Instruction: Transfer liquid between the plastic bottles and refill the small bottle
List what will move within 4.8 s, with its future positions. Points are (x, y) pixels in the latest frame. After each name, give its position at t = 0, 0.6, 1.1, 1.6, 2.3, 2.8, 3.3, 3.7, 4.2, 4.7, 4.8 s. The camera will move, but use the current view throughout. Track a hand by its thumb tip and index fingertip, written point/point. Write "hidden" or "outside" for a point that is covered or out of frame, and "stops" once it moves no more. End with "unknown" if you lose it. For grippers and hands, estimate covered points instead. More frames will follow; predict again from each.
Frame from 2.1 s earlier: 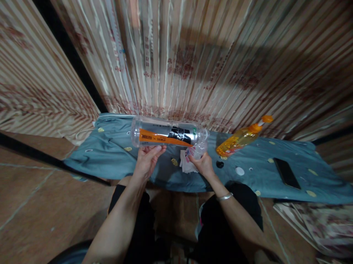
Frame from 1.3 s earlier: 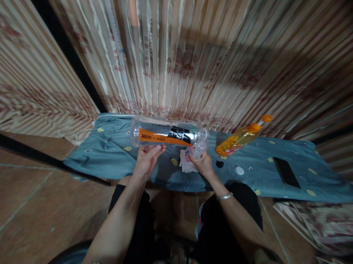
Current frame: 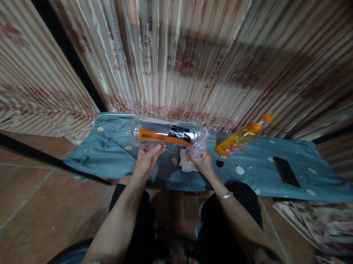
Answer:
left hand: (164, 145)/(156, 142) (164, 145)/(155, 144) (165, 145)/(156, 143) (166, 144)/(157, 146) (165, 145)/(159, 150) (165, 144)/(159, 149) (165, 144)/(158, 151) (165, 145)/(158, 151) (165, 144)/(158, 150) stops

